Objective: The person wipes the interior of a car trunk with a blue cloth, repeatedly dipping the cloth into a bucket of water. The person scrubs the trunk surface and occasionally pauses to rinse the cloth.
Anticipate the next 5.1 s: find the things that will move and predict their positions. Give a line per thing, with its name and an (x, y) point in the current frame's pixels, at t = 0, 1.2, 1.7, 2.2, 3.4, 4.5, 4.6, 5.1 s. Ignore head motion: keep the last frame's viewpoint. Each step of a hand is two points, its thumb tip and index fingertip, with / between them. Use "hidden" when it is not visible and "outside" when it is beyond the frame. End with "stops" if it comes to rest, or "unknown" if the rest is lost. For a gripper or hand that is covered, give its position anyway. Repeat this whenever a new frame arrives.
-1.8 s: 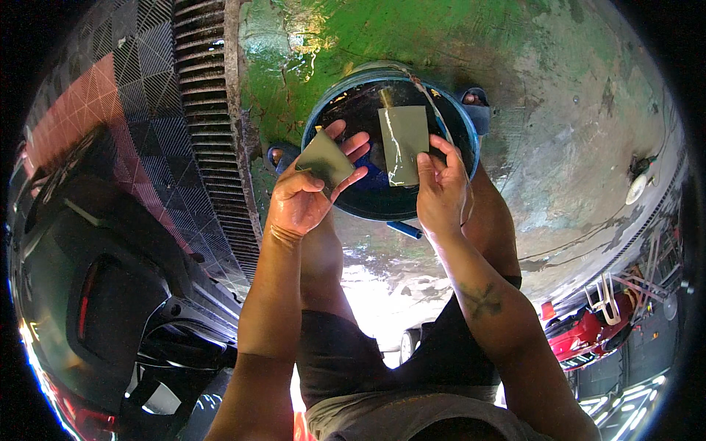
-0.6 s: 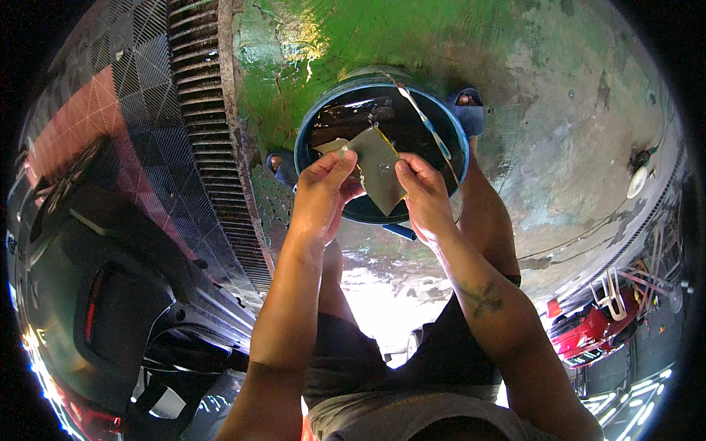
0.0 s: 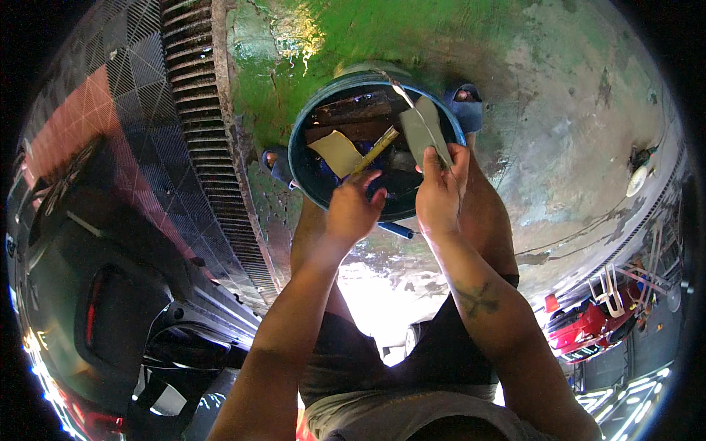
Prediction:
blue cloth: (329, 171) (407, 267) (402, 359) (303, 440) outside outside stops
gray sandpaper sheet: (425, 132) hidden hidden outside (173, 434) outside outside outside
left hand: (383, 187)/(373, 168) (422, 370)/(429, 374) (342, 359)/(354, 321) (286, 440)/outside outside outside stops
right hand: (429, 147)/(435, 146) (403, 169)/(377, 170) (448, 329)/(399, 303) outside outside/(169, 405) outside outside outside

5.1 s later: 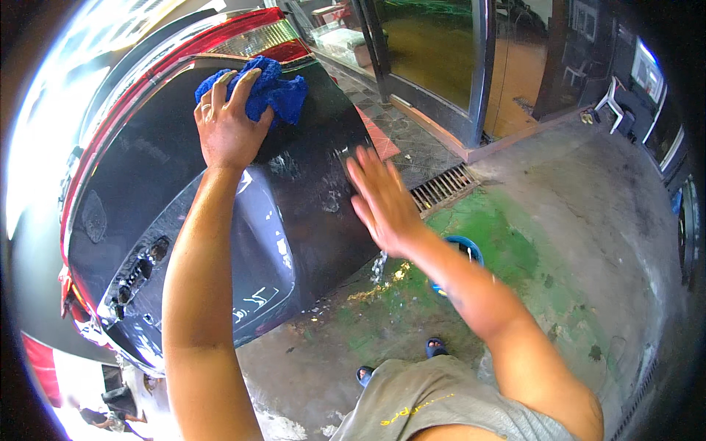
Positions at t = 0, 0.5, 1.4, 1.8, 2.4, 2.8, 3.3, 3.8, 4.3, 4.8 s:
gray sandpaper sheet: (360, 163) (385, 205) (340, 182) (336, 198) (316, 182) (304, 188) (320, 250) (327, 187) (325, 121) (349, 143)
left hand: (267, 105)/(260, 67) (270, 106)/(262, 66) (275, 103)/(270, 66) (281, 99)/(273, 61) (283, 98)/(272, 62) (287, 98)/(275, 61) (288, 98)/(277, 60) (285, 101)/(273, 63) (279, 104)/(271, 63) (274, 109)/(267, 68)
right hand: (357, 197)/(355, 159) (376, 232)/(373, 194) (340, 228)/(335, 187) (331, 240)/(328, 200) (305, 227)/(304, 186) (297, 233)/(295, 194) (308, 278)/(306, 241) (314, 233)/(312, 192) (318, 174)/(323, 133) (346, 185)/(348, 146)

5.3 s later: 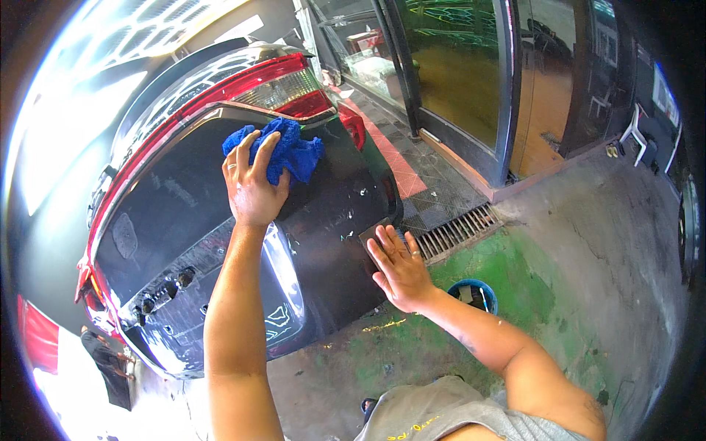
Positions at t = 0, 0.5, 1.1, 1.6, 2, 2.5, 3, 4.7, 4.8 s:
blue cloth: (278, 150) (278, 149) (281, 148) (256, 158) (265, 153) (272, 155) (293, 199) (302, 212) (302, 211)
gray sandpaper sheet: (377, 236) (363, 168) (347, 120) (352, 174) (359, 181) (346, 173) (390, 262) (386, 280) (391, 267)
left hand: (277, 170)/(274, 133) (284, 172)/(279, 133) (283, 175)/(279, 133) (264, 178)/(256, 142) (271, 177)/(273, 138) (267, 171)/(275, 143) (296, 214)/(297, 191) (302, 235)/(304, 209) (302, 235)/(304, 208)
right hand: (370, 263)/(366, 228) (364, 193)/(359, 164) (348, 157)/(346, 129) (351, 205)/(341, 171) (358, 218)/(350, 182) (343, 211)/(336, 177) (356, 287)/(383, 265) (377, 301)/(390, 271) (379, 293)/(392, 263)

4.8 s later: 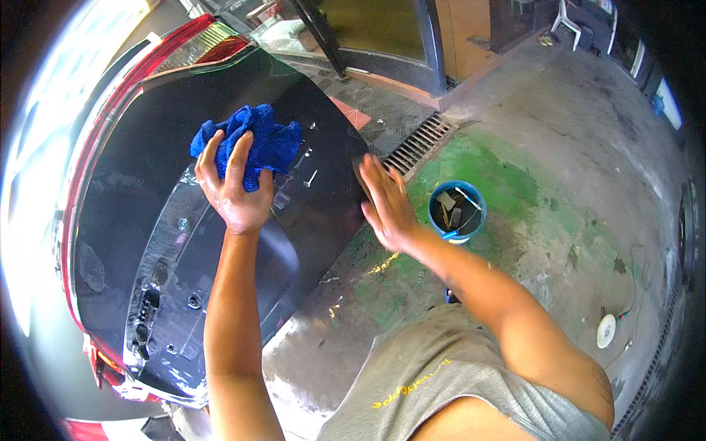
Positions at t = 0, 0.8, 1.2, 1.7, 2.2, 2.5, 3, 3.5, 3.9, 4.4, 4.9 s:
blue cloth: (250, 142) (241, 153) (225, 226) (246, 290) (247, 293) (248, 295) (245, 297) (248, 293) (239, 302) (221, 304) (226, 314)
gray sandpaper sheet: (365, 172) (355, 199) (337, 218) (323, 238) (285, 198) (305, 239) (282, 109) hidden hidden hidden hidden
left hand: (260, 171)/(251, 134) (252, 179)/(230, 150) (241, 254)/(232, 220) (259, 316)/(256, 299) (259, 318)/(257, 300) (259, 321)/(255, 303) (257, 323)/(254, 305) (259, 321)/(254, 301) (248, 326)/(243, 307) (233, 320)/(227, 311) (235, 328)/(232, 317)
right hand: (364, 206)/(364, 166) (352, 230)/(334, 201) (341, 261)/(324, 230) (320, 266)/(307, 234) (295, 236)/(277, 202) (303, 270)/(287, 237) (267, 137)/(283, 102) (314, 72)/(325, 60) (305, 238)/(319, 200) (284, 299)/(295, 272) (263, 349)/(272, 323)

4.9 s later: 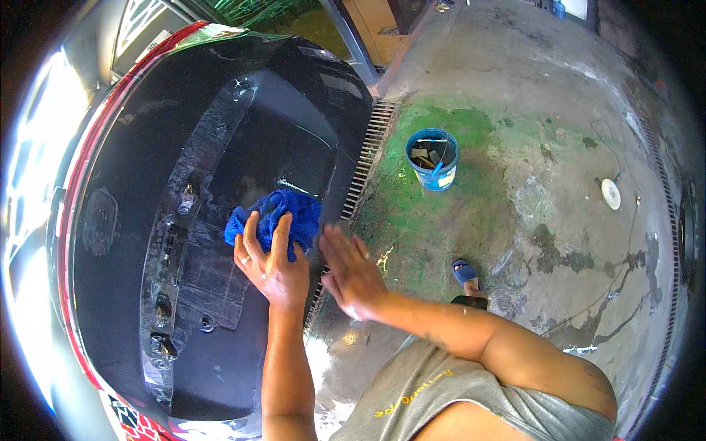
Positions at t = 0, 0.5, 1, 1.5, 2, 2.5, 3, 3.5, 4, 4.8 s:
blue cloth: (276, 222) (277, 224) (277, 227) (276, 239) (279, 234) (280, 232) (296, 180) (289, 135) (259, 180) (260, 233)
gray sandpaper sheet: hidden hidden hidden hidden (364, 168) (424, 179) (460, 188) (435, 142) (385, 117) (382, 130)
left hand: (287, 245)/(284, 214) (289, 251)/(284, 221) (288, 257)/(285, 227) (286, 269)/(283, 238) (296, 266)/(290, 234) (320, 246)/(288, 230) (323, 193)/(305, 173) (303, 153)/(291, 129) (271, 198)/(252, 176) (273, 251)/(254, 232)
right hand: (323, 278)/(324, 238) (339, 201)/(347, 170) (359, 107)/(367, 94) (350, 141)/(357, 119) (357, 205)/(350, 166) (347, 173)/(344, 134) (453, 173)/(452, 177) (435, 142)/(431, 134) (389, 127)/(381, 103) (382, 146)/(371, 114)

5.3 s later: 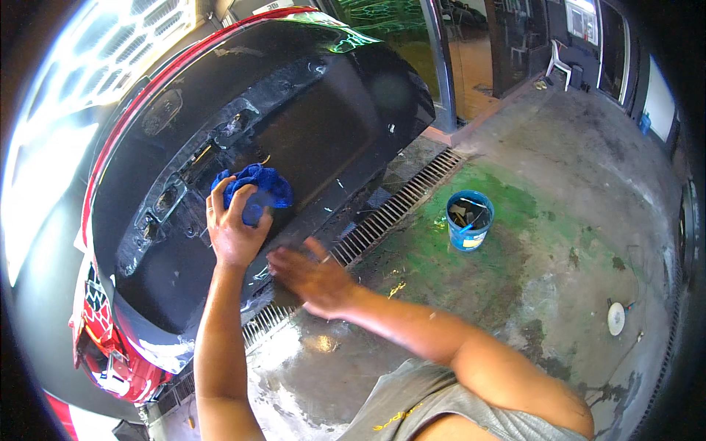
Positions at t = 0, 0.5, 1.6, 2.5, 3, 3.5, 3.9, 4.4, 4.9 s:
blue cloth: (254, 192) (254, 194) (255, 198) (247, 209) (246, 208) (198, 244) (181, 273) (178, 279) (178, 278)
gray sandpaper sheet: (287, 287) (305, 252) (414, 135) (434, 116) (380, 165) (285, 247) (248, 289) (377, 142) (227, 319)
left hand: (260, 210)/(251, 187) (262, 214)/(252, 190) (255, 216)/(246, 193) (250, 230)/(238, 205) (268, 227)/(240, 206) (207, 255)/(191, 246) (192, 283)/(173, 275) (191, 289)/(173, 281) (187, 288)/(171, 280)
right hand: (300, 287)/(275, 268) (324, 253)/(300, 221) (407, 140)/(418, 119) (427, 116)/(427, 99) (384, 176)/(372, 146) (300, 252)/(278, 226) (264, 294)/(246, 275) (376, 151)/(367, 128) (235, 316)/(223, 305)

